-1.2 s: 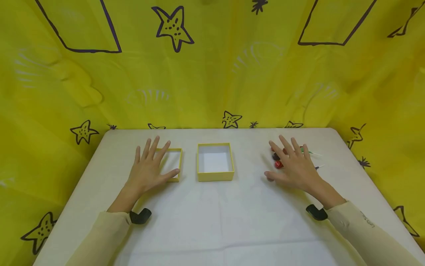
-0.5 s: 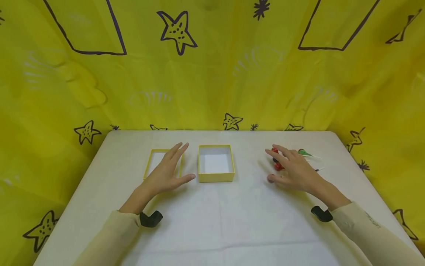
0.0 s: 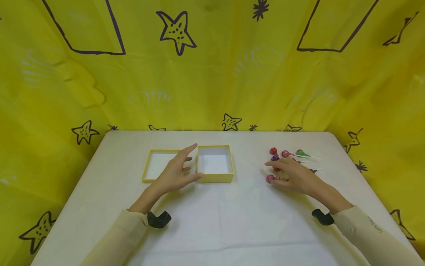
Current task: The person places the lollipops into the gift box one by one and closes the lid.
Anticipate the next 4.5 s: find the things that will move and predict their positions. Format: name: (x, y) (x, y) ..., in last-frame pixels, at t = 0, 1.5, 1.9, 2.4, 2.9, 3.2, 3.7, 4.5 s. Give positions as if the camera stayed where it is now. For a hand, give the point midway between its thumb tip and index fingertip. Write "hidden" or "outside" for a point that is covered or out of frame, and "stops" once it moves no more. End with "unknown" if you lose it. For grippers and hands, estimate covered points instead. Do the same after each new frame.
pink lollipop: (270, 179) (269, 177) (265, 165) (256, 154) (241, 148) (231, 148) (211, 154) (203, 170)
right hand: (272, 174) (273, 179) (269, 167) (259, 157) (245, 150) (234, 150) (215, 156) (207, 172)

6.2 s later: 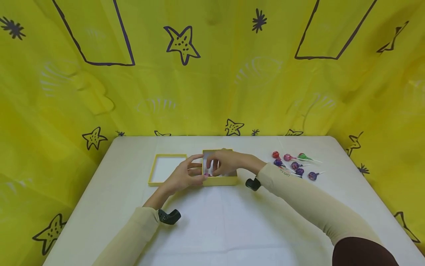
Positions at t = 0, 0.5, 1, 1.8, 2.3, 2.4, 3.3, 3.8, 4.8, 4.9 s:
right hand: (214, 173) (222, 165) (246, 153) (281, 152) (297, 151) (299, 151) (304, 156) (304, 158) (308, 155) (308, 154)

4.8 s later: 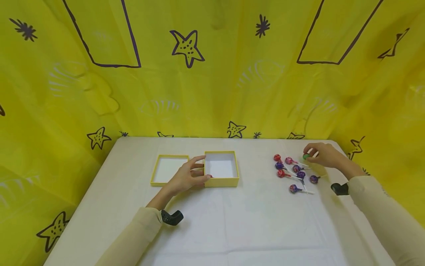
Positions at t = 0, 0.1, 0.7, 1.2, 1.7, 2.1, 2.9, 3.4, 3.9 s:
green lollipop: (305, 157) (306, 155) (306, 145) (303, 136) (287, 132) (272, 130) (240, 138) (223, 147) (215, 157)
right hand: (309, 158) (309, 157) (309, 146) (306, 138) (291, 134) (275, 132) (242, 139) (226, 148) (217, 158)

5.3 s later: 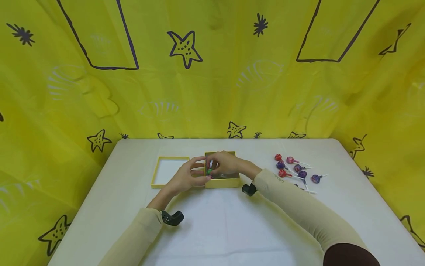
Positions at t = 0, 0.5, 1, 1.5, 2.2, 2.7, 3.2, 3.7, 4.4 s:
right hand: (211, 173) (212, 174) (212, 175) (214, 174) (225, 162) (252, 152) (279, 152) (288, 155) (290, 160)

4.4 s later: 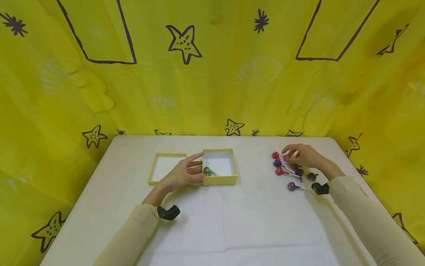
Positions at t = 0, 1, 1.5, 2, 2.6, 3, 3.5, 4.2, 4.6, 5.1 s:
pink lollipop: (287, 157) (287, 157) (287, 157) (287, 155) (283, 146) (279, 140) (268, 136) (249, 134) (236, 137) (223, 144)
right hand: (287, 158) (287, 159) (287, 160) (288, 157) (285, 147) (280, 142) (270, 138) (251, 136) (237, 139) (224, 146)

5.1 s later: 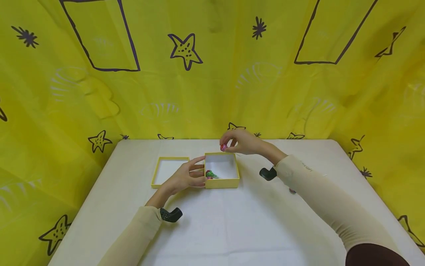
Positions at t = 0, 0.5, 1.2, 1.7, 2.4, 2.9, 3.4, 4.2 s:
pink lollipop: (224, 147) (217, 156) (214, 166) (212, 168) stops
right hand: (225, 149) (219, 158) (216, 168) (214, 169) (213, 171) (212, 172) (213, 171) (228, 163)

